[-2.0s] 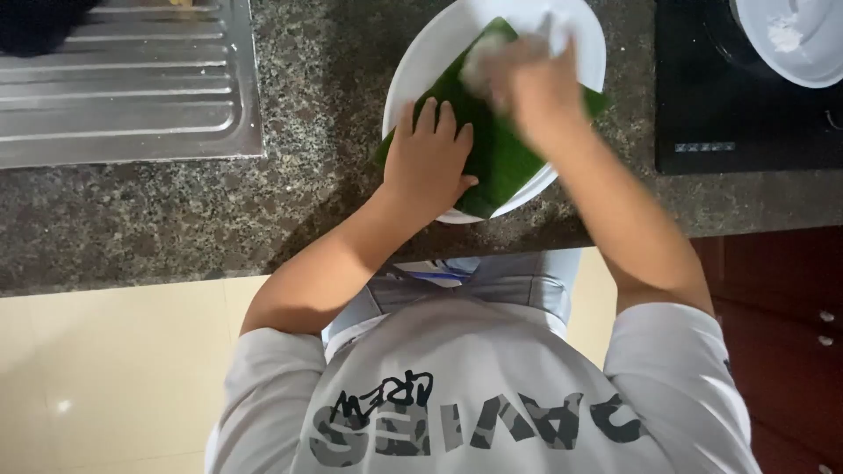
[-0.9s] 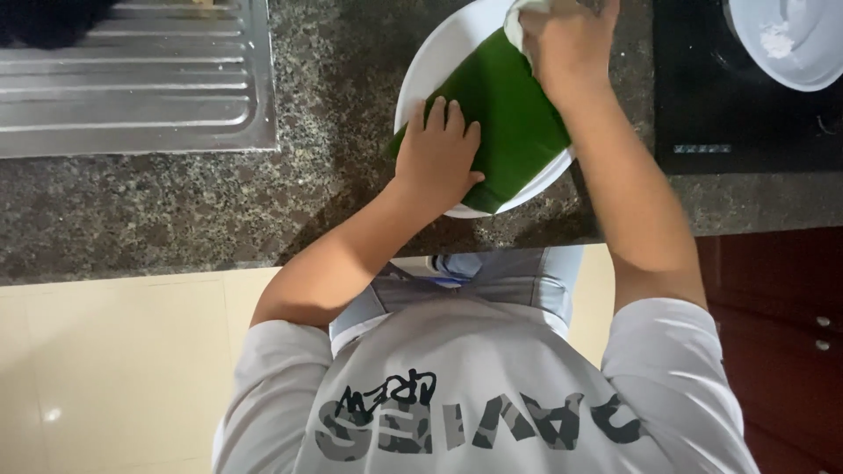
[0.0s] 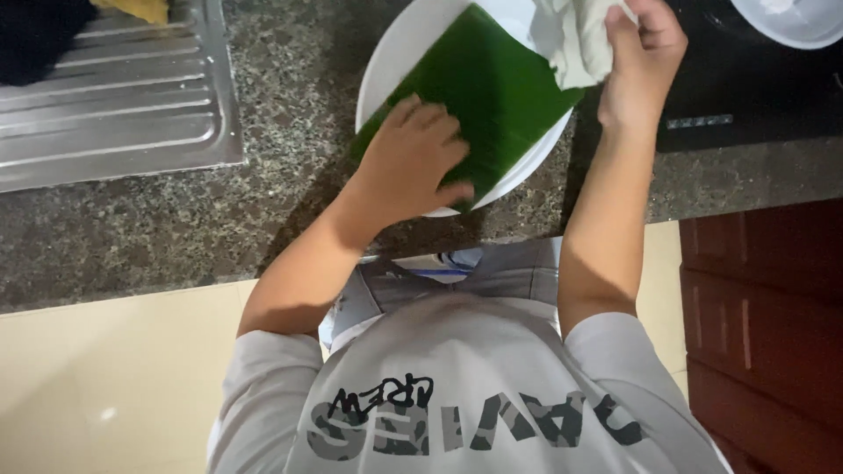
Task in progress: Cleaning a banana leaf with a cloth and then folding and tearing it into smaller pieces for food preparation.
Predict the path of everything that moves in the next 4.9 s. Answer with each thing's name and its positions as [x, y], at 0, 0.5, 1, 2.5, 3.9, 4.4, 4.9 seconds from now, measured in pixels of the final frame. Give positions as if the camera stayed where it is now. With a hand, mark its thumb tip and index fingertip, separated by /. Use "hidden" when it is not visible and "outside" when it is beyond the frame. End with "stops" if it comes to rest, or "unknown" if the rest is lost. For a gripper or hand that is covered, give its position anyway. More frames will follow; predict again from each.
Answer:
green banana leaf: [470, 108] [470, 105] [480, 83] [471, 97] [486, 99] [477, 89] [453, 98]
white cloth: [574, 37] [594, 36] [646, 33] [566, 49] [606, 38] stops
left hand: [468, 192]/[456, 154] [470, 206]/[461, 190] [346, 47]/[344, 77] [408, 110]/[398, 69] [474, 177]/[438, 114] [492, 224]/[479, 173] [460, 204]/[467, 160]
right hand: [614, 11]/[618, 2] [630, 2]/outside outside/[690, 12] [591, 25]/[590, 12] outside/[641, 19] unknown

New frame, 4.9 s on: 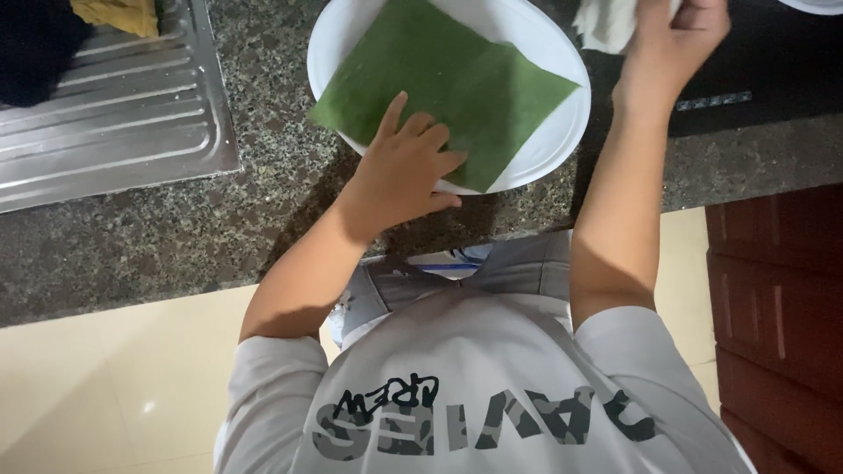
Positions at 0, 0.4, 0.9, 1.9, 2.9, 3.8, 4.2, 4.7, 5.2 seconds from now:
green banana leaf: [443, 92] [405, 79] [402, 62] [396, 69] [395, 67] [400, 70] [401, 70] [418, 76] [437, 84]
white cloth: [609, 21] [481, 61] [452, 90] [489, 46] [495, 35] [529, 56] [529, 57] [558, 17] [456, 101]
large white oval plate: [448, 84] [434, 66] [434, 66] [434, 66] [434, 66] [434, 66] [434, 66] [448, 71] [465, 81]
left hand: [456, 202]/[461, 156] [444, 191]/[444, 127] [440, 174]/[433, 133] [444, 180]/[434, 127] [448, 179]/[435, 112] [448, 183]/[439, 114] [448, 184]/[439, 114] [456, 186]/[461, 125] [450, 190]/[449, 130]
right hand: outside [488, 62]/[479, 53] [459, 111]/[453, 106] [499, 60]/[494, 70] [496, 56]/[482, 42] [537, 74]/[526, 62] [535, 73]/[525, 60] [564, 6]/outside [465, 125]/[456, 118]

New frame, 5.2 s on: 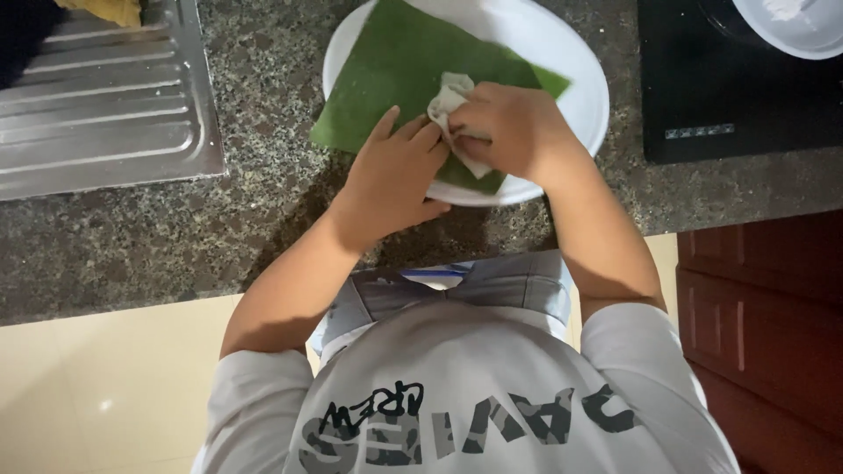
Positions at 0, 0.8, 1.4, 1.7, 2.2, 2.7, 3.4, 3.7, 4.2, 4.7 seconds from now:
green banana leaf: [437, 97] [437, 100] [438, 100] [440, 99] [442, 99] [450, 115] [480, 115] stops
white cloth: [456, 116] [479, 81] [515, 68] [456, 107] [462, 104] [614, 54] [466, 110] [508, 77] [494, 80] [485, 98]
large white oval plate: [465, 96] [469, 99] [469, 99] [469, 99] [469, 99] [472, 107] [485, 107] stops
left hand: [445, 205]/[447, 145] [435, 206]/[448, 141] [433, 202]/[449, 144] [434, 202]/[450, 145] [435, 202]/[451, 145] [425, 202]/[452, 157] [455, 222]/[458, 150] stops
right hand: [463, 140]/[454, 133] [500, 88]/[497, 114] [517, 63]/[505, 49] [470, 122]/[477, 134] [485, 115]/[484, 131] [635, 32]/[654, 21] [478, 118]/[480, 120] [507, 88]/[497, 77] [495, 94]/[485, 86] [485, 111]/[478, 107]

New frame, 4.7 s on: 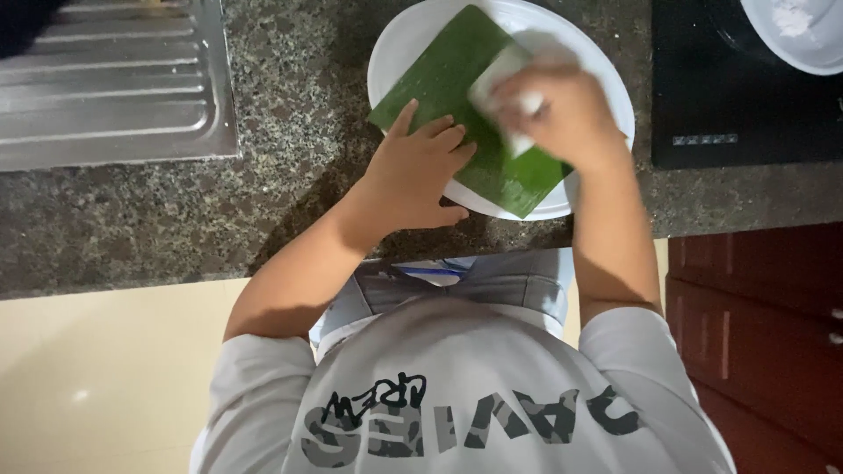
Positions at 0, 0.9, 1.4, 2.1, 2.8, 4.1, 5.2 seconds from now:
green banana leaf: [497, 113] [498, 116] [510, 123] [522, 153] [529, 153] stops
white cloth: [506, 95] [581, 77] [488, 94] [478, 125] [547, 93] [604, 78] [485, 91]
large white oval plate: [501, 108] [501, 108] [516, 119] [513, 135] stops
left hand: [464, 215]/[471, 150] [463, 214]/[477, 147] [467, 206]/[457, 136] [459, 208]/[468, 164] [456, 205]/[472, 165] [462, 222]/[468, 161] [456, 212]/[458, 162]
right hand: [505, 108]/[498, 104] [585, 74]/[585, 57] [491, 103]/[486, 92] [493, 133]/[469, 129] [551, 103]/[545, 85] [600, 77]/[595, 54] [485, 98]/[483, 100]

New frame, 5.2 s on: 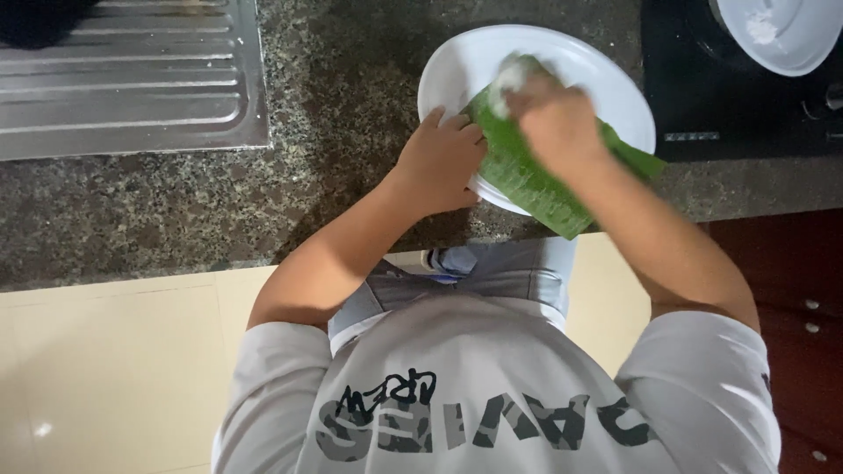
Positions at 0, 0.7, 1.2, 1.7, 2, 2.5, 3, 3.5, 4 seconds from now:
green banana leaf: [548, 145] [549, 145] [550, 144] [550, 149] [554, 146] [557, 148] [556, 147] [562, 139] [545, 108]
white cloth: [508, 84] [545, 58] [530, 60] [551, 56] [489, 90] [497, 81] [496, 101] [661, 77] [709, 161]
left hand: [477, 198]/[479, 152] [477, 197]/[481, 150] [476, 196]/[482, 152] [477, 196]/[482, 152] [477, 198]/[481, 155] [477, 197]/[478, 161] [475, 193]/[482, 153] [494, 210]/[496, 148] [503, 205]/[511, 155]
right hand: [509, 90]/[506, 93] [552, 78]/[548, 70] [545, 96]/[524, 74] [561, 77]/[554, 64] [498, 110]/[500, 92] [500, 108]/[498, 98] [499, 121]/[504, 128] [679, 70]/[684, 50] [734, 159]/[748, 148]

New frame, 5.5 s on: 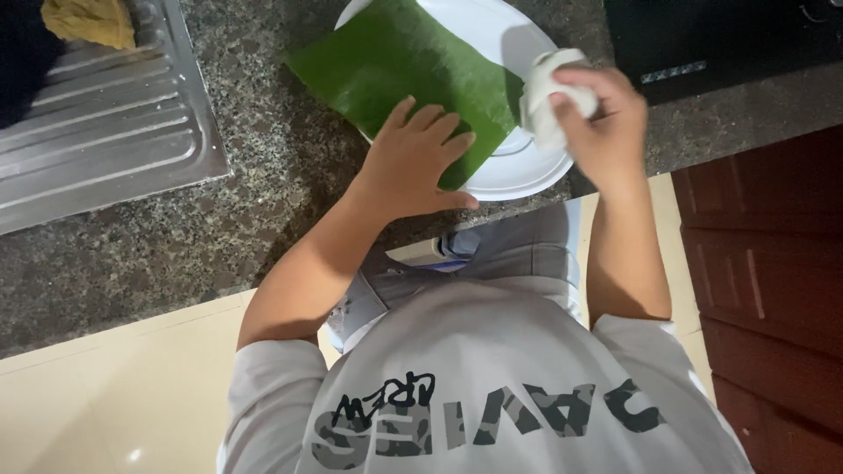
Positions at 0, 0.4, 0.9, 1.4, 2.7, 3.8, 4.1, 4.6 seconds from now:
green banana leaf: [415, 87] [416, 89] [399, 88] [380, 81] [417, 95] stops
white cloth: [553, 95] [514, 87] [487, 114] [483, 98] [472, 115] [504, 55] [474, 74] [475, 49]
right hand: [553, 100]/[554, 81] [520, 104]/[505, 97] [501, 121]/[485, 127] [497, 104]/[487, 115] [481, 120]/[485, 121] [522, 65]/[507, 62] [497, 87]/[467, 78] [496, 57]/[476, 59]

